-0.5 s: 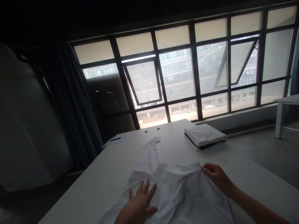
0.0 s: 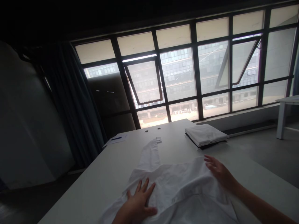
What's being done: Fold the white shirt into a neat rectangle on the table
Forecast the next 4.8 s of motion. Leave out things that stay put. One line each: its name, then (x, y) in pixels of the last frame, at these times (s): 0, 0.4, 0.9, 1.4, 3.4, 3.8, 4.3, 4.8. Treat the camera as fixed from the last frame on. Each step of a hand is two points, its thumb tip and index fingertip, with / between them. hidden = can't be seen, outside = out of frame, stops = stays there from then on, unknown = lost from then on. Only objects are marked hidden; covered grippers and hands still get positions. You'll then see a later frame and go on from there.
white long-sleeved shirt: (174, 190) (166, 187) (171, 185) (165, 181) (164, 166) (165, 167) (164, 175) (168, 178)
left hand: (153, 215)/(154, 183) (143, 185)/(138, 174) (150, 217)/(146, 187) (135, 195)/(135, 174) (159, 186)/(159, 190) (165, 202)/(164, 180) (162, 194)/(158, 200) (167, 217)/(168, 186)

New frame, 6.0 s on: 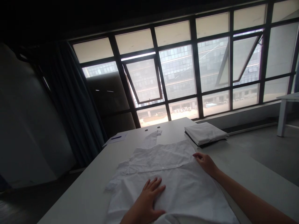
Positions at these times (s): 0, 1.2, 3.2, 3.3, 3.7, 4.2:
right hand: (196, 157)/(193, 156) (200, 158)/(203, 160) (177, 168)/(177, 176) (179, 166)/(178, 173) (186, 206)/(175, 199) (190, 159)/(188, 154)

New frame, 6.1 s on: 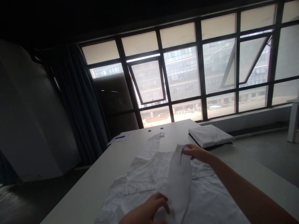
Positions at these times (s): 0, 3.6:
left hand: outside/(171, 217) outside/(164, 217)
right hand: (182, 152)/(181, 151) (187, 156)/(185, 152)

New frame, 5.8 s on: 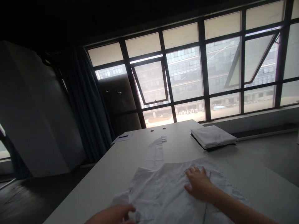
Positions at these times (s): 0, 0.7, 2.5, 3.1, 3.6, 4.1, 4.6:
white long-sleeved shirt: (175, 194) (177, 195) (179, 197) (180, 200) (178, 200) (177, 196) (177, 196)
left hand: (131, 221)/(136, 211) (150, 157)/(144, 155) unknown
right hand: (186, 187)/(185, 175) (174, 180)/(171, 176) (174, 177)/(172, 176) (172, 180)/(170, 180) (170, 183)/(165, 177) (165, 167)/(161, 164) (162, 168)/(159, 165)

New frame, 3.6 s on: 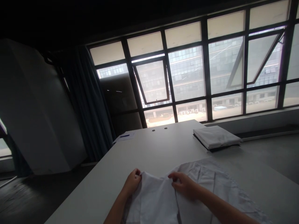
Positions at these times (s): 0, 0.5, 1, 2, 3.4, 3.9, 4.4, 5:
white long-sleeved shirt: (182, 200) (180, 197) (180, 197) (183, 195) (182, 193) (183, 194) (183, 194) (179, 195)
left hand: (142, 175)/(140, 175) (138, 172)/(139, 171) (135, 174)/(137, 172) (142, 176)/(146, 173) (163, 162)/(162, 162) (162, 159)/(160, 161) (162, 159)/(160, 161) (139, 168)/(138, 173)
right hand: (174, 184)/(169, 177) (168, 167)/(164, 164) (165, 168)/(162, 165) outside outside unknown

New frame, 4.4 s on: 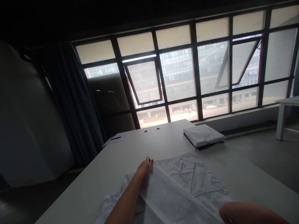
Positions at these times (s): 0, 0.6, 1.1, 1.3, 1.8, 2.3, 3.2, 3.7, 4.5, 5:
white long-sleeved shirt: (172, 193) (168, 195) (171, 195) (170, 195) (170, 195) (170, 196) (167, 194) (166, 194) (162, 188) (161, 187)
left hand: (153, 160)/(151, 163) (129, 171)/(128, 176) (128, 172)/(130, 177) (131, 172)/(131, 177) (132, 173)/(132, 177) (142, 180)/(141, 176) (141, 185)/(138, 174) (145, 222)/(142, 198) (146, 195)/(146, 180) (163, 215)/(161, 191)
right hand: outside outside/(192, 197) (186, 192)/(185, 187) (167, 169)/(166, 168) (161, 161)/(160, 161) (161, 161)/(160, 162) (172, 173)/(171, 160) (199, 192)/(195, 176) (185, 200)/(183, 194) (205, 214)/(201, 213)

